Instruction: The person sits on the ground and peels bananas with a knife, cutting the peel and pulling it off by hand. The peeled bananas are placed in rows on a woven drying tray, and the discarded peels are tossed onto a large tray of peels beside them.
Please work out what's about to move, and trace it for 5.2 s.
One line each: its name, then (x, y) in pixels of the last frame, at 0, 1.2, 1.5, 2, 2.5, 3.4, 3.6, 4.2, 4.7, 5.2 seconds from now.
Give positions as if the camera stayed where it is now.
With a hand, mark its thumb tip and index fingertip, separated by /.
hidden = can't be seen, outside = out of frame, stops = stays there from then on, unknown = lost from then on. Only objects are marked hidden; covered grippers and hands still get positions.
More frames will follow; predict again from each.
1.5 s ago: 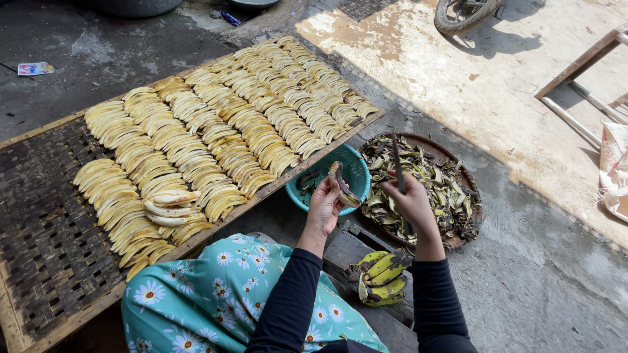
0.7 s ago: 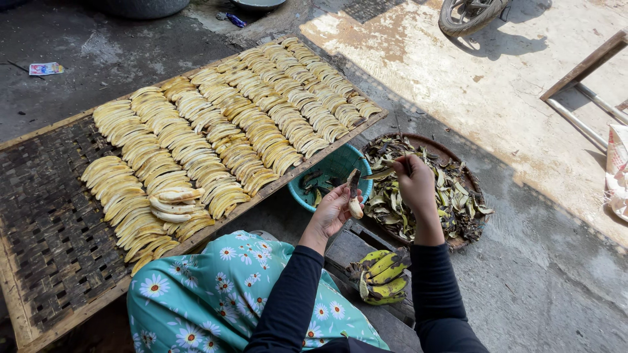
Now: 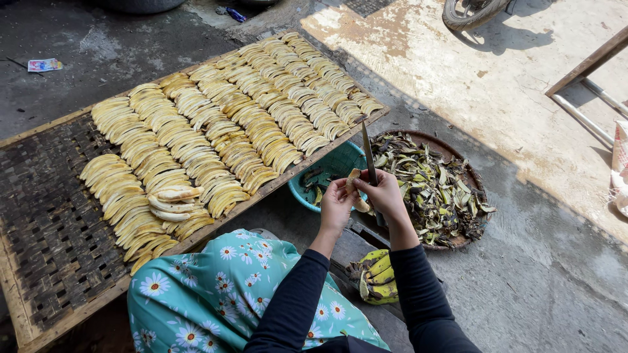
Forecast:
kitchen knife: (370, 162) (339, 182) (328, 212) (307, 216) (307, 208) (353, 210) (362, 191) (459, 248) (429, 266) (405, 258)
banana: (354, 190) (338, 192) (307, 198) (299, 198) (304, 197) (323, 201) (312, 203) (163, 178) (179, 182) (179, 182)
left hand: (357, 191)/(351, 180) (327, 184)/(334, 175) (282, 175)/(294, 169) (277, 171)/(289, 170) (283, 174)/(295, 175) (313, 176)/(327, 170) (305, 179)/(309, 176) (165, 172)/(122, 185) (305, 174)/(295, 159) (363, 290)/(369, 262)
right hand: (355, 180)/(357, 177) (335, 204)/(343, 190) (332, 216)/(327, 194) (317, 229)/(310, 207) (318, 222)/(312, 199) (336, 206)/(336, 183) (362, 198)/(367, 174) (456, 261)/(473, 246) (413, 270)/(425, 264) (392, 276)/(404, 265)

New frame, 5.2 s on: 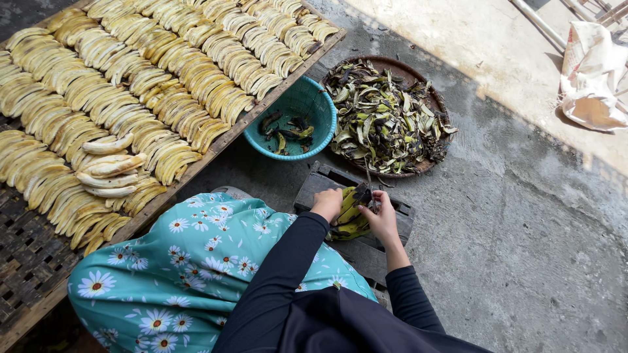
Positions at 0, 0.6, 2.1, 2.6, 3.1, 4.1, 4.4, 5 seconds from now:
kitchen knife: (370, 186) (339, 198) (345, 138) (366, 139) (392, 111) (381, 95) (405, 90) (316, 138)
banana: hidden hidden (317, 144) (305, 129) (304, 128) (315, 137) (316, 131) (318, 127)
left hand: (334, 223)/(337, 196) (338, 228)/(332, 201) (334, 154)/(340, 142) (284, 127)/(289, 111) (289, 119)/(313, 119) (303, 133)/(314, 115) (301, 124)/(316, 110) (304, 129)/(313, 110)
right hand: (359, 206)/(370, 194) (339, 216)/(349, 203) (351, 153)/(351, 143) (374, 132)/(363, 139) (386, 112)/(393, 90) (385, 95)/(376, 81) (401, 86)/(406, 72) (332, 151)/(320, 122)

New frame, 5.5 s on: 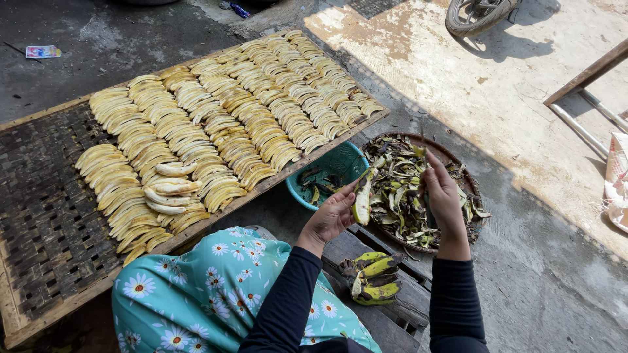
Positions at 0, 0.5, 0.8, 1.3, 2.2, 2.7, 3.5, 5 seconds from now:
kitchen knife: (425, 172) (426, 168) (376, 168) (388, 175) (361, 185) (362, 165) (440, 179) (377, 171)
banana: (363, 196) (351, 188) (357, 183) (335, 189) (341, 187) (355, 193) (325, 183) (363, 191)
left hand: (353, 193)/(363, 178) (356, 187)/(357, 177) (365, 193)/(360, 181) (331, 180)/(336, 176) (345, 187)/(338, 178) (361, 196)/(358, 179) (327, 181)/(318, 169) (371, 206)/(364, 185)
right hand: (428, 172)/(425, 153) (417, 171)/(428, 164) (359, 187)/(362, 177) (371, 184)/(367, 183) (362, 198)/(363, 196) (355, 182)/(358, 171) (426, 181)/(430, 179) (363, 189)/(363, 184)

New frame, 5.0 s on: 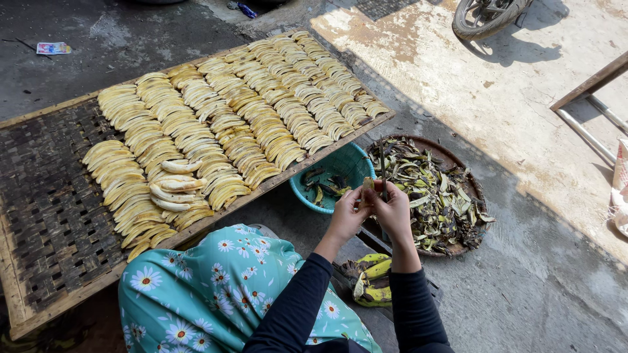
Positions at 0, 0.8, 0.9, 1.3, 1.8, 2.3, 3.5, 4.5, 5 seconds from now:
kitchen knife: (383, 172) (455, 155) (407, 175) (428, 171) (447, 173) (338, 228) (319, 210) (395, 222) (408, 267)
banana: (368, 191) (362, 191) (364, 188) (361, 186) (358, 193) (320, 203) (320, 207) (171, 165) (194, 167)
left hand: (376, 207)/(370, 186) (370, 201)/(360, 172) (375, 205)/(358, 176) (367, 195)/(363, 180) (343, 183)/(342, 174) (302, 181)/(314, 177) (301, 183)/(312, 182) (186, 159)/(161, 169) (357, 255)/(357, 236)
right hand: (369, 190)/(369, 185) (428, 170)/(440, 163) (390, 189)/(398, 177) (407, 177)/(410, 175) (428, 181)/(442, 177) (345, 237)/(337, 215) (321, 219)/(317, 201) (395, 237)/(410, 217) (389, 276)/(400, 270)

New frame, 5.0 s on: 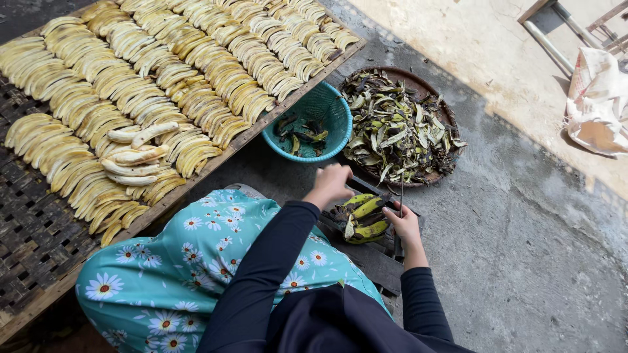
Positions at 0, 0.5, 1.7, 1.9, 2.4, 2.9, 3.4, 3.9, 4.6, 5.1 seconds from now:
kitchen knife: (401, 198) (389, 189) (393, 216) (400, 208) (386, 135) (367, 126) (389, 127) (424, 96) (336, 137) (413, 96)
banana: hidden hidden (383, 203) (392, 185) (356, 133) (343, 126) (352, 123) (324, 121) (334, 125) (338, 122)
left hand: (354, 195)/(351, 176) (354, 222)/(350, 195) (352, 220)/(340, 186) (377, 204)/(377, 161) (364, 143)/(359, 123) (357, 135)/(359, 121) (360, 136)/(369, 120) (309, 106)/(330, 111) (326, 106)/(340, 115) (325, 105)/(344, 107)
right hand: (384, 210)/(393, 202) (375, 205)/(382, 193) (396, 188)/(404, 194) (404, 170)/(410, 177) (386, 149)/(388, 122) (371, 147)/(380, 123) (399, 122)/(376, 128) (418, 105)/(435, 94) (351, 149)/(339, 125) (417, 82)/(412, 73)

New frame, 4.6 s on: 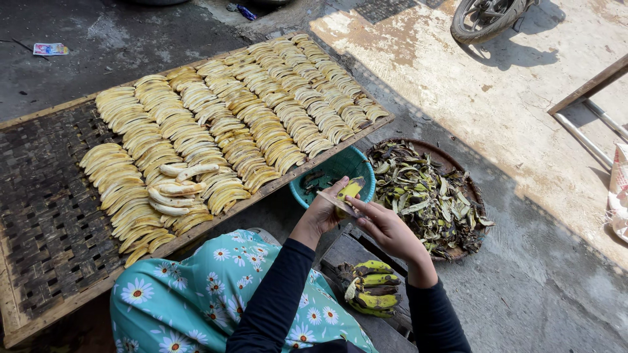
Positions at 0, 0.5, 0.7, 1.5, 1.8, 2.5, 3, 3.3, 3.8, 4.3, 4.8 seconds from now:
kitchen knife: (345, 208) (428, 178) (418, 171) (391, 177) (434, 175) (355, 171) (409, 156) (366, 155) (425, 171) (357, 178) (458, 148)
banana: (348, 195) (351, 193) (347, 190) (339, 183) (322, 179) (336, 184) (349, 181) (350, 188) (312, 178) (335, 179) (354, 183)
left hand: (342, 177)/(355, 187) (341, 177)/(359, 180) (345, 174)/(355, 172) (334, 170)/(336, 164) (315, 170)/(315, 163) (334, 175)/(339, 170) (353, 176)/(355, 169) (355, 181)/(353, 176) (299, 166)/(304, 162) (331, 176)/(326, 169) (353, 185)/(358, 173)
right hand: (359, 221)/(350, 197) (432, 166)/(429, 157) (416, 168)/(417, 160) (380, 176)/(375, 176) (415, 177)/(422, 170) (365, 184)/(366, 175) (396, 160)/(397, 153) (352, 166)/(350, 168) (405, 175)/(404, 174) (350, 193)/(352, 185) (448, 157)/(449, 156)

